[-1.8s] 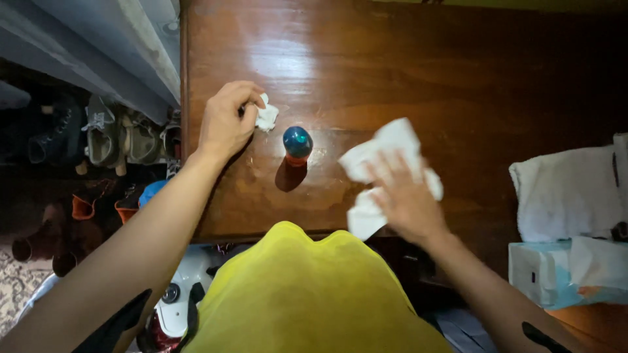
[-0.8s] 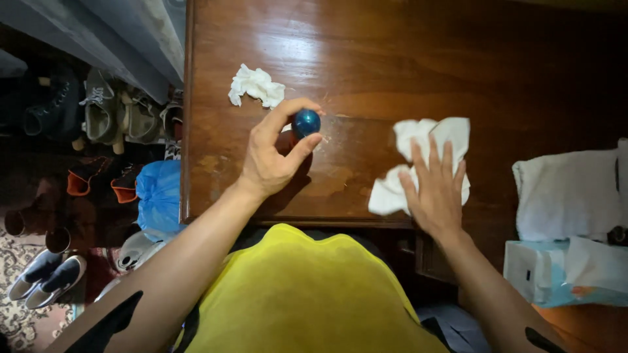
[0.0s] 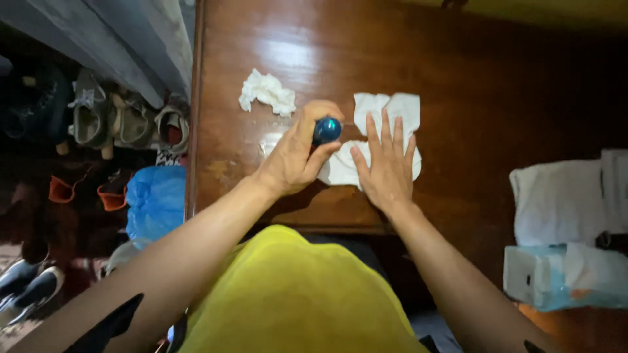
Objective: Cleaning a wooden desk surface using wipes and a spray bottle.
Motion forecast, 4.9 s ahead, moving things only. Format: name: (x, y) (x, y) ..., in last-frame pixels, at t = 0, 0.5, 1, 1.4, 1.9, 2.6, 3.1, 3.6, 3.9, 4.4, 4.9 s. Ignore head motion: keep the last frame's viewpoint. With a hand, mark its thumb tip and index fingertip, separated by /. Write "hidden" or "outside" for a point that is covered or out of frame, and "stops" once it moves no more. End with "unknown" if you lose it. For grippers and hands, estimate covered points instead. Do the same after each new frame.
large unfolded white wipe: (378, 137) (380, 143) (390, 151) (390, 151) (390, 151) (390, 151) (390, 151) (390, 151) (376, 168) (251, 86) (349, 165)
small crumpled white wipe: (267, 92) (267, 92) (290, 97) (296, 115) (323, 117) (402, 162) (456, 191) (442, 191) stops
orange spray bottle with blue cap: (324, 132) (330, 139) (337, 141) (325, 145) (417, 133) (519, 238) (525, 250) (514, 262) stops
left hand: (338, 144)/(335, 114) (349, 163)/(345, 109) (279, 106)/(286, 84) (287, 122)/(287, 107) (311, 118)/(312, 108) (385, 160)/(392, 149) (440, 187)/(446, 178) (421, 175)/(431, 156) (366, 186)/(368, 141) (268, 95)/(225, 52) (337, 162)/(331, 115)
right hand: (353, 151)/(370, 117) (377, 146)/(387, 117) (411, 165)/(394, 117) (319, 161)/(330, 125) (384, 155)/(405, 133) (488, 239)/(521, 236) (477, 246)/(520, 236) (459, 285)/(479, 270) (414, 190)/(424, 170) (393, 169)/(413, 142) (355, 151)/(373, 118)

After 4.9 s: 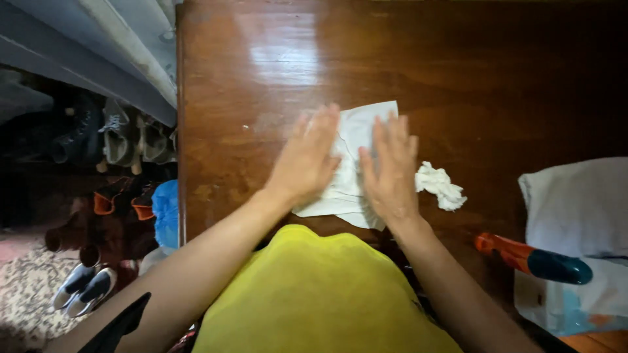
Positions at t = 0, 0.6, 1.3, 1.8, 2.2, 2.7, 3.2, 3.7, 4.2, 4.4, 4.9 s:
large unfolded white wipe: (351, 165) (421, 78) (338, 157) (411, 142) (445, 135) (492, 140) (524, 131) (487, 58) (441, 109) (525, 119) (467, 75)
small crumpled white wipe: (440, 185) (440, 185) (440, 185) (440, 185) (440, 185) (440, 185) (460, 180) (460, 173) (446, 188) (420, 164) (419, 161)
left hand: (342, 163)/(335, 116) (294, 125)/(283, 93) (298, 114)/(299, 92) (319, 121)/(319, 102) (330, 121)/(327, 102) (395, 182)/(402, 172) (437, 214)/(447, 210) (439, 209)/(445, 201) (410, 212)/(427, 209) (388, 196)/(404, 190) (385, 194)/(400, 182)
right hand: (359, 152)/(378, 119) (375, 70)/(405, 36) (294, 169)/(317, 122) (385, 120)/(416, 88) (414, 120)/(455, 105) (506, 117)/(520, 121) (524, 108)/(567, 106) (470, 41)/(512, 17) (440, 108)/(437, 80) (511, 107)/(522, 82) (444, 59)/(474, 34)

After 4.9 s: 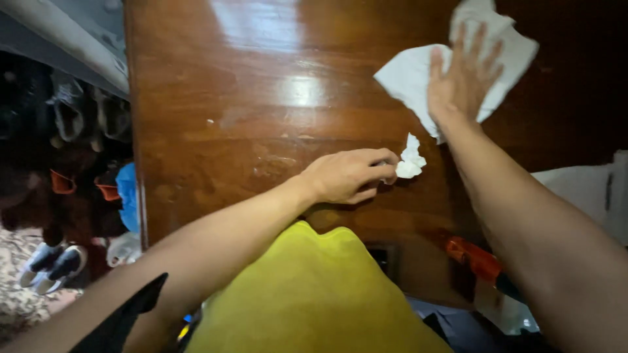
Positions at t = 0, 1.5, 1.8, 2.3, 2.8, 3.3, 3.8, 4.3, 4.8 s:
large unfolded white wipe: (461, 71) (345, 132) (399, 146) (376, 106) (390, 154) (392, 126) (392, 151) (340, 135) (414, 153)
small crumpled white wipe: (409, 160) (288, 142) (281, 146) (281, 145) (286, 140) (287, 145) (275, 142) (280, 139) (276, 149)
left hand: (373, 192)/(389, 181) (284, 138)/(291, 123) (269, 137)/(281, 133) (279, 118)/(275, 124) (282, 109)/(276, 118) (284, 112)/(275, 122) (279, 112)/(268, 123) (276, 108)/(273, 118) (269, 110)/(261, 124)
right hand: (438, 51)/(470, 25) (322, 140)/(320, 106) (391, 139)/(405, 108) (341, 105)/(375, 66) (367, 149)/(394, 118) (364, 120)/(398, 90) (368, 144)/(396, 112) (307, 145)/(332, 100) (389, 151)/(405, 120)

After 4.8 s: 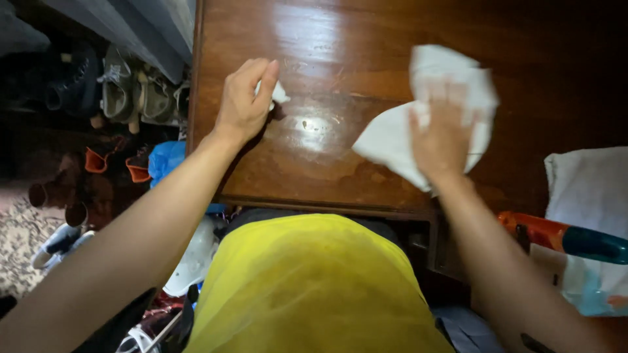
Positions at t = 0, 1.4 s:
large unfolded white wipe: (432, 118) (448, 169)
small crumpled white wipe: (276, 94) (358, 140)
left hand: (274, 66)/(268, 83) (380, 128)/(380, 121)
right hand: (404, 116)/(422, 82) (444, 153)/(469, 134)

